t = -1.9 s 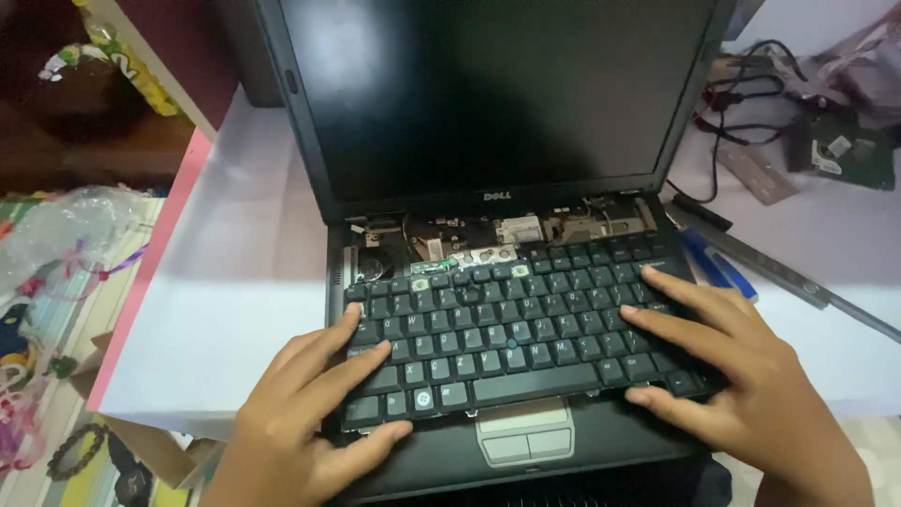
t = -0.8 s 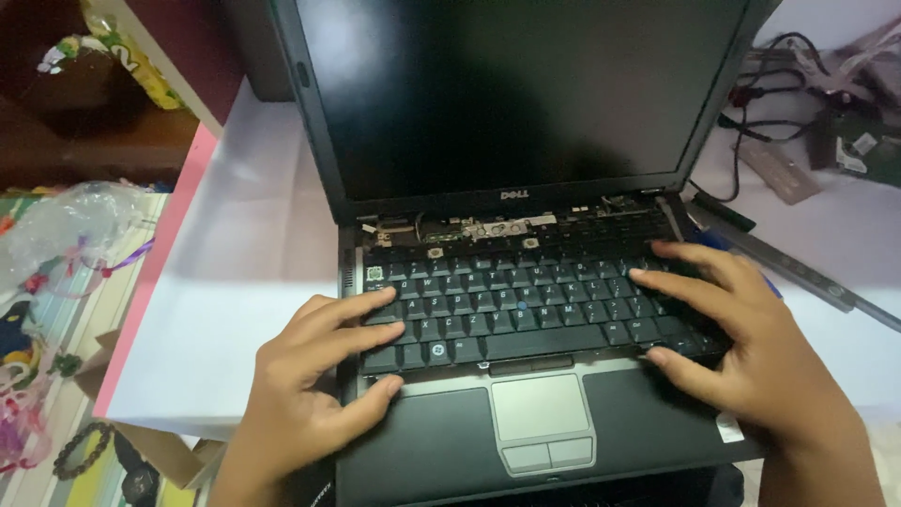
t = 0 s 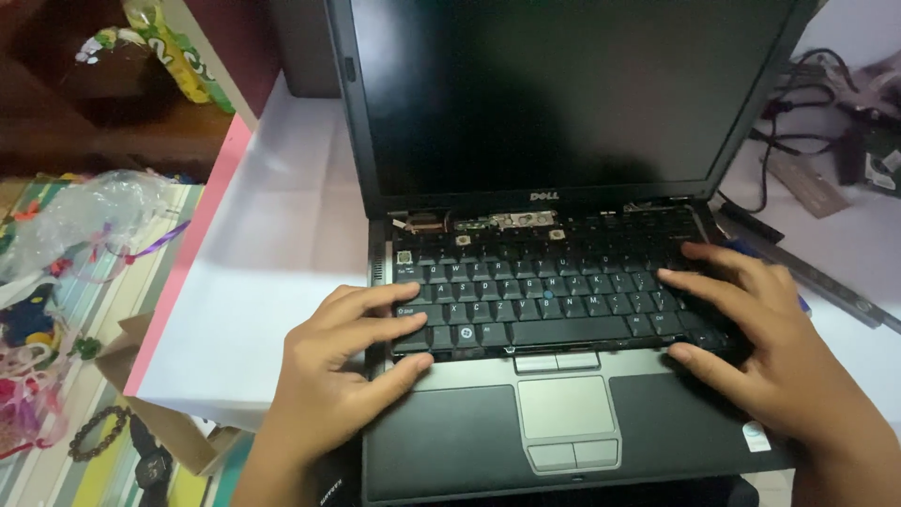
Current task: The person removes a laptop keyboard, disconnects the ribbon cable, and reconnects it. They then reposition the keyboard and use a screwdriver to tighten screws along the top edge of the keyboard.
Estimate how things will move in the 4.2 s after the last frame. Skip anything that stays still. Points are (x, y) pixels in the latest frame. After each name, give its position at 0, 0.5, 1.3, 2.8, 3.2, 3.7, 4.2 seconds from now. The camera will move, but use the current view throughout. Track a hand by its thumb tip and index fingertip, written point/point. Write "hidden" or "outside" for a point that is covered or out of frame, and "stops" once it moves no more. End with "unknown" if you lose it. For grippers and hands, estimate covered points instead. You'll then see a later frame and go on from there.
black laptop keyboard: (552, 287) (551, 289) (563, 290) (560, 272) (591, 285) (611, 306) (608, 303)
left hand: (425, 354)/(424, 319) (431, 355)/(430, 319) (435, 357)/(432, 283) (405, 310)/(392, 269) (393, 327)/(391, 259) (369, 320)/(406, 267) (364, 312)/(411, 260)
right hand: (676, 351)/(665, 274) (668, 355)/(657, 281) (708, 358)/(709, 254) (719, 321)/(751, 210) (797, 304)/(774, 218) (886, 280)/(774, 251) (855, 285)/(761, 248)

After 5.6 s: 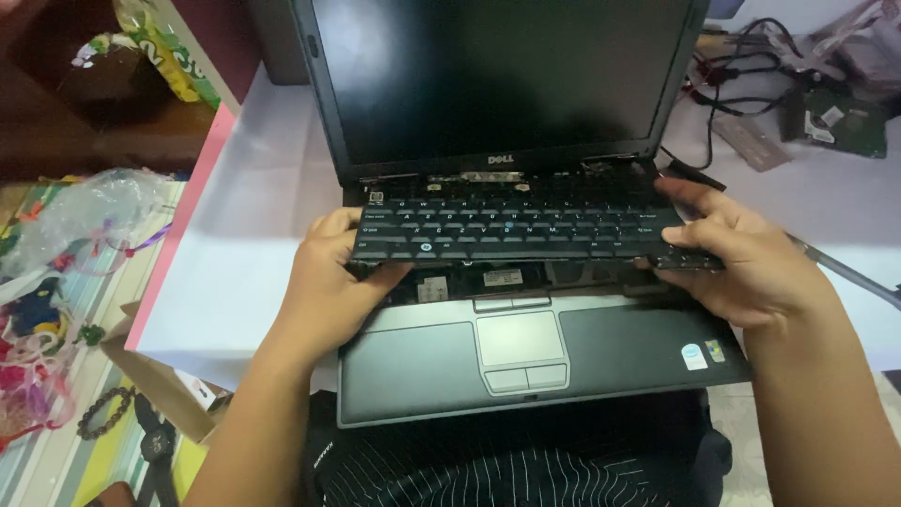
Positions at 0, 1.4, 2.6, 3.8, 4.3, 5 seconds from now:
black laptop keyboard: (521, 221) (517, 327) (461, 247) (474, 261) (469, 260) (466, 257)
ribbon cable with white connector and blue tab: hidden (410, 278) (396, 238) (397, 233) (400, 233) (406, 243)
left hand: (404, 264)/(409, 242) (357, 324)/(352, 316) (364, 271)/(364, 267) (377, 278)/(372, 278) (373, 273)/(369, 274) (374, 271)/(368, 274)
right hand: (668, 230)/(658, 184) (590, 241)/(551, 248) (415, 241)/(435, 241) (426, 239)/(425, 233) (425, 243)/(422, 230) (431, 252)/(430, 239)

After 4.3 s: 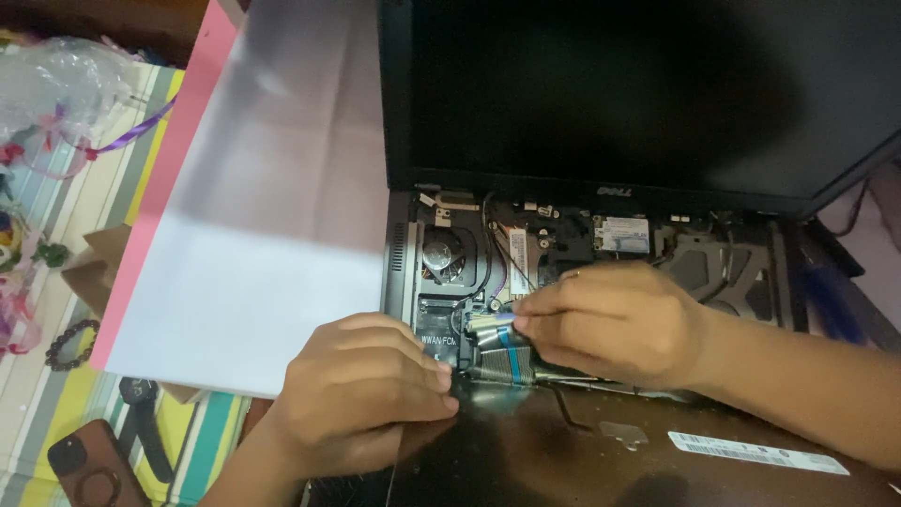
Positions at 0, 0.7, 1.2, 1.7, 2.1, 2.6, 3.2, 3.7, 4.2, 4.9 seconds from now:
black laptop keyboard: (619, 451) (613, 442) (611, 443) (609, 440) (596, 436) stops
left hand: (461, 415)/(452, 409) (461, 405)/(450, 405) (457, 406)/(453, 403) (459, 406)/(450, 400) (453, 403)/(446, 393) (453, 394)/(450, 387) (450, 395)/(447, 388) (455, 391)/(447, 388) (457, 395)/(450, 386) (458, 398)/(452, 390)
right hand: (523, 342)/(523, 325) (520, 340)/(525, 326) (531, 343)/(503, 307) (521, 340)/(541, 333) (519, 335)/(547, 340) (542, 343)/(524, 328) (538, 348)/(512, 319) (528, 346)/(523, 332) (519, 342)/(516, 328) (538, 357)/(532, 341)

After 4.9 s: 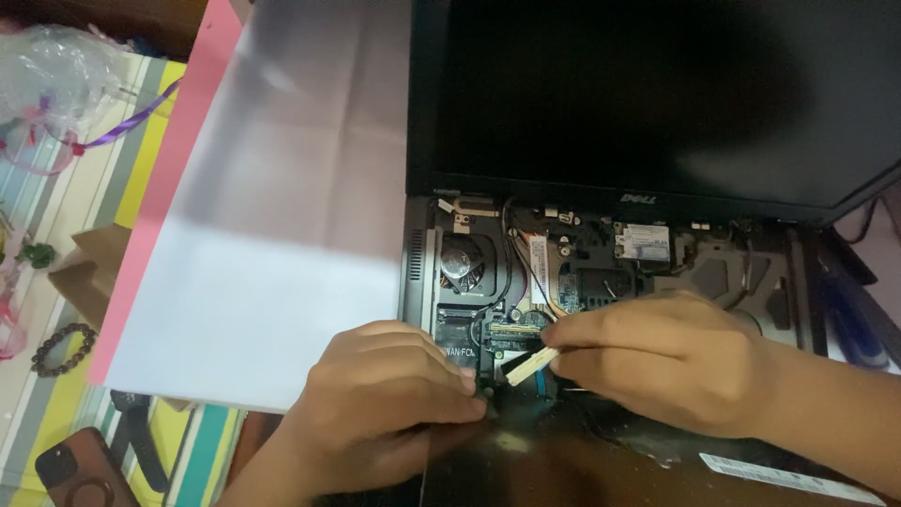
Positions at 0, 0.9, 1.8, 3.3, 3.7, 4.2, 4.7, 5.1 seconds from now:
black laptop keyboard: (638, 463) (659, 489) outside (637, 433) (632, 432) (629, 431) (624, 430) (630, 434)
ribbon cable with white connector and blue tab: (529, 370) (543, 402) (570, 421) (523, 341) stops
left hand: (488, 421)/(481, 413) (495, 450)/(482, 437) (521, 491)/(500, 470) (502, 404)/(485, 388) (493, 398)/(480, 393) stops
right hand: (567, 374)/(561, 358) (574, 406)/(562, 391) (601, 426)/(606, 419) (559, 355)/(532, 335) (553, 341)/(527, 328) (551, 342)/(528, 325) (555, 348)/(527, 330) (541, 346)/(525, 320)

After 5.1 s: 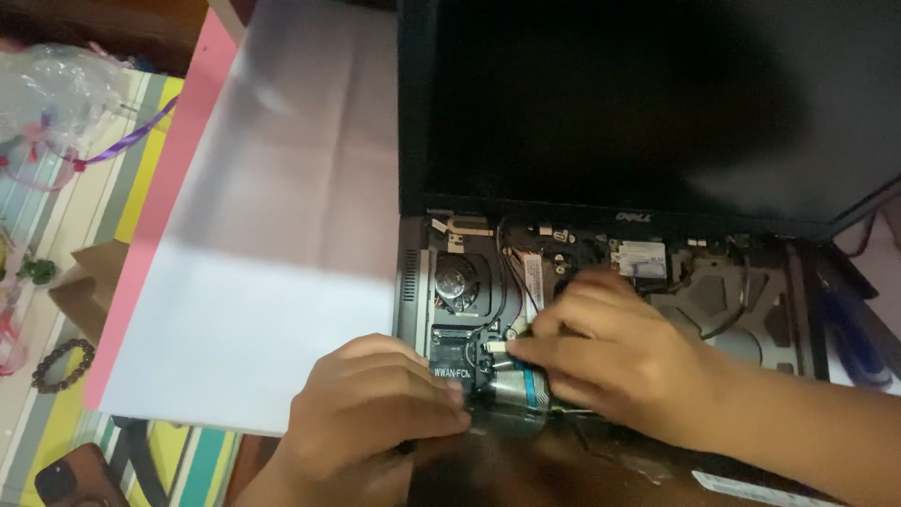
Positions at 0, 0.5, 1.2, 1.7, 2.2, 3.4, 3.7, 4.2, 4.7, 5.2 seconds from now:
black laptop keyboard: (617, 469) (612, 467) (610, 469) (615, 477) (620, 478) (615, 479) (616, 472) (620, 481) (651, 484) (670, 505)
left hand: (475, 433)/(464, 425) (466, 424)/(462, 423) (477, 434)/(463, 426) (466, 417)/(462, 425) (477, 430)/(466, 429) (474, 428)/(460, 427) (471, 421)/(458, 422) (471, 429)/(463, 426) (485, 435)/(472, 430) (495, 435)/(481, 434)
right hand: (531, 369)/(513, 345) (534, 369)/(513, 347) (542, 376)/(506, 344) (545, 381)/(504, 339) (549, 375)/(527, 369) (533, 379)/(497, 356) (531, 375)/(496, 349) (530, 384)/(506, 370) (606, 360)/(525, 347) (628, 366)/(566, 345)

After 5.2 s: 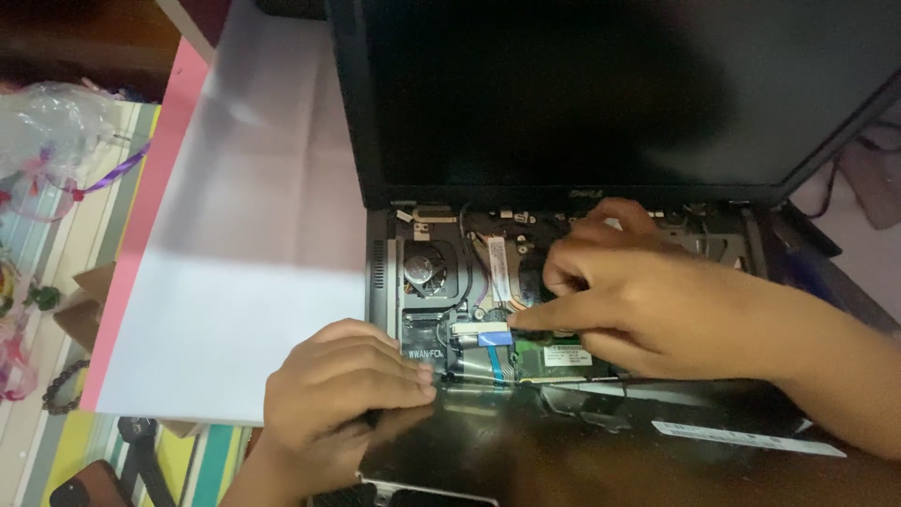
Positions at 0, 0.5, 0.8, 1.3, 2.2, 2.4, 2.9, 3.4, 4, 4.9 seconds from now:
black laptop keyboard: (598, 448) (620, 457) (674, 447) (619, 320) (620, 322) (621, 330) (624, 330) (651, 341) (632, 335) (624, 339)
left hand: (442, 400)/(429, 400) (442, 406)/(434, 403) (453, 402)/(438, 383) (457, 339)/(435, 300) (435, 331)/(433, 280) (437, 332)/(431, 298) (431, 330)/(425, 306) (524, 421)/(502, 332) outside/(706, 417) outside/(724, 466)
right hand: (575, 334)/(517, 319) outside/(693, 378) outside/(870, 441) (824, 272)/(794, 244) (818, 278)/(780, 234) (822, 291)/(794, 260) (828, 287)/(833, 250) (785, 318)/(789, 265) (791, 321)/(801, 274) (746, 302)/(729, 218)

